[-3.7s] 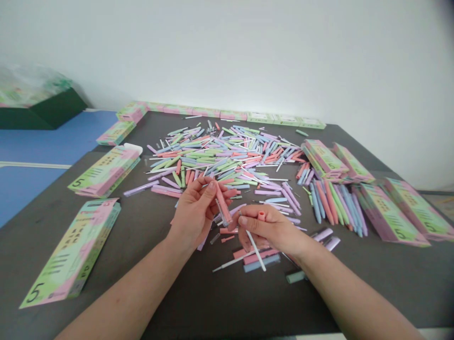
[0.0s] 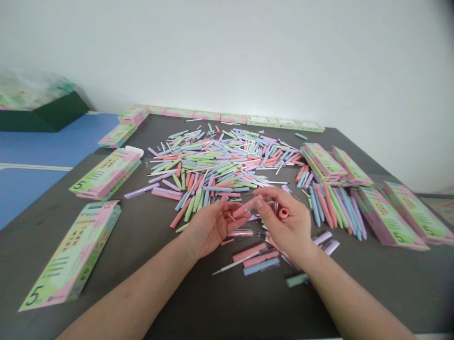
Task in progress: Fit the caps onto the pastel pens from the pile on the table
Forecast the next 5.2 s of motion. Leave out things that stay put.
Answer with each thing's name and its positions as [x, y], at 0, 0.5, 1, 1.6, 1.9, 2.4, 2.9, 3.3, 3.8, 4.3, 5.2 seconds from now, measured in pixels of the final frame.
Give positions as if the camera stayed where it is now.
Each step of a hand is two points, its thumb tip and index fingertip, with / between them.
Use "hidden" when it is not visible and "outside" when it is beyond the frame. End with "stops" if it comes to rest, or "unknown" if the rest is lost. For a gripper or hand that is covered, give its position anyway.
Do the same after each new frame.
white pen refill: [276, 209] [277, 204] [282, 199] [276, 238] [276, 239] [273, 221] [268, 228] [263, 227] [256, 236] [257, 236] [268, 203]
pink pen cap with clear clip: [245, 208] [246, 204] [261, 194] [281, 205] [284, 205] [258, 192] [249, 195] [243, 199] [232, 203] [226, 201] [245, 217]
left hand: [227, 198]/[240, 205] [232, 202]/[247, 210] [236, 215]/[243, 207] [239, 209]/[240, 198] [235, 198]/[237, 200] [229, 201]/[232, 190] [231, 204]/[236, 196] [232, 207]/[241, 190] [229, 205]/[236, 185] [236, 206]/[238, 213] [249, 222]/[242, 233]
right hand: [256, 203]/[253, 195] [259, 200]/[257, 193] [274, 182]/[267, 185] [274, 193]/[265, 192] [276, 195]/[266, 192] [273, 186]/[269, 184] [268, 188]/[264, 188] [255, 195]/[251, 194] [242, 205]/[240, 207] [244, 202]/[240, 207] [287, 180]/[272, 191]

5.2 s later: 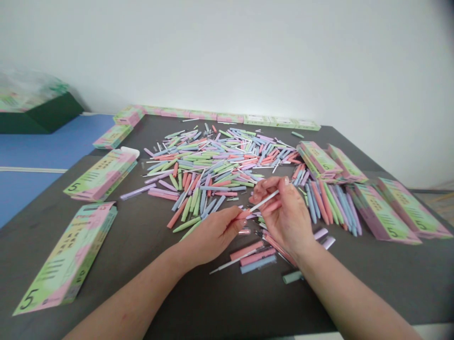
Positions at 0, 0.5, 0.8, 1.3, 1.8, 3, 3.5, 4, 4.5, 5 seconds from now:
white pen refill: [263, 201] [256, 200] [254, 201] [252, 200] [250, 201] [246, 198] [248, 199] [253, 204] [243, 211] [243, 209]
pink pen cap with clear clip: [242, 215] [240, 212] [239, 211] [238, 209] [237, 210] [230, 208] [231, 209] [232, 214] stops
pink pen barrel: [275, 205] [279, 192] [281, 193] [278, 194] [274, 196] [278, 188] [294, 183] [286, 190] [264, 200] [257, 203]
left hand: [246, 220]/[239, 231] [245, 217]/[237, 229] [243, 215]/[237, 228] [241, 214]/[237, 226] [242, 215]/[240, 225] [235, 210]/[238, 211] [236, 211]/[239, 211] [240, 215]/[242, 220] [240, 217]/[244, 215] [240, 219]/[238, 223]
right hand: [281, 178]/[267, 189] [268, 181]/[260, 195] [264, 184]/[259, 197] [262, 185]/[258, 196] [259, 186]/[254, 197] [279, 185]/[268, 177] [285, 186]/[284, 181] [277, 195]/[276, 191] [255, 208]/[254, 205] [245, 210]/[248, 208]

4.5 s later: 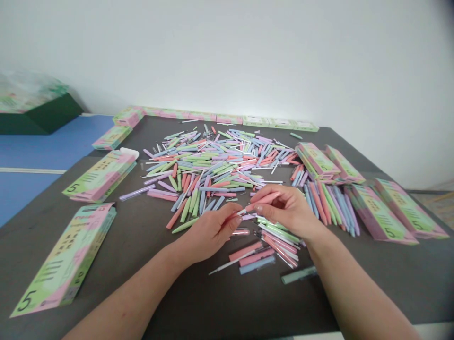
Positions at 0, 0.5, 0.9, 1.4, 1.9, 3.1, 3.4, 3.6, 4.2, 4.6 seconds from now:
pink pen barrel: [262, 201] [256, 204] [254, 204] [261, 194] [257, 197] stops
left hand: [239, 218]/[243, 216] [239, 220]/[238, 224] [238, 220]/[238, 222] [236, 211]/[238, 223] [236, 214]/[239, 216] [237, 215]/[239, 220] [235, 214]/[238, 217] [235, 213]/[237, 212] [234, 214]/[234, 216] [233, 214]/[232, 206]
right hand: [254, 209]/[253, 206] [244, 211]/[247, 209] [243, 212]/[245, 211] [253, 197]/[250, 203] [246, 201]/[243, 204] [243, 204]/[241, 207] [242, 204]/[241, 209] [243, 204]/[241, 207] [241, 205]/[240, 210] [242, 200]/[238, 205]

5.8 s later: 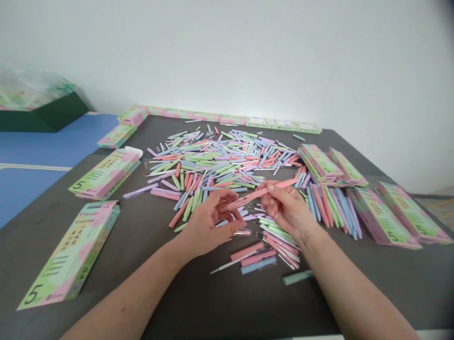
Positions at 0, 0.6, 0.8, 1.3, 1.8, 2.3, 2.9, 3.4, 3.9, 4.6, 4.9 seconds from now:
pink pen cap with clear clip: [246, 198] [248, 197] [248, 197] [248, 199] [236, 212] [237, 213] [231, 207] stops
pink pen barrel: [282, 185] [283, 184] [285, 184] [283, 185] [264, 200] [258, 208] [262, 202] [257, 205] [256, 206] [255, 206] [252, 208]
left hand: [245, 227]/[239, 201] [230, 206]/[231, 213] [229, 206]/[231, 213] [235, 210]/[238, 198] [240, 215]/[242, 216] [240, 216]/[240, 219] [236, 211]/[236, 207] stops
right hand: [265, 186]/[259, 189] [271, 184]/[266, 185] [270, 184]/[266, 186] [265, 188]/[259, 190] [242, 209]/[240, 213] [260, 192]/[252, 204] [257, 208]/[255, 203] [252, 210]/[251, 207] [249, 209]/[249, 208] [250, 211]/[248, 209] [251, 213]/[243, 208]

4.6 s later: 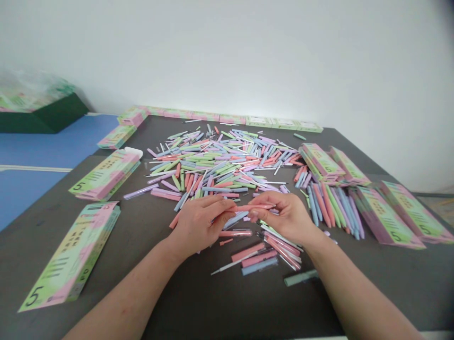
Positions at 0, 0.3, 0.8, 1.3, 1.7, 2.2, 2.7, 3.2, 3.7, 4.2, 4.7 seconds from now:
pink pen barrel: [256, 207] [253, 209] [245, 209] [246, 209] [245, 210] [244, 209] [243, 212] [243, 212] [242, 214] [242, 215] [251, 206]
left hand: [234, 214]/[236, 209] [234, 213]/[237, 208] [232, 215]/[234, 209] [233, 214]/[235, 209] [233, 215]/[235, 209] [232, 215]/[233, 210] [234, 216]/[233, 211] [234, 217]/[230, 215] [233, 219]/[231, 216] [233, 220]/[230, 218] [232, 213]/[227, 213]
right hand: [251, 211]/[248, 210] [252, 213]/[243, 209] [246, 213]/[244, 213] [247, 212]/[244, 213] [246, 214]/[243, 215] [247, 214]/[245, 213] [245, 216]/[243, 215] [244, 217]/[242, 216] [244, 218]/[243, 218] [244, 220]/[242, 220] [252, 215]/[245, 206]

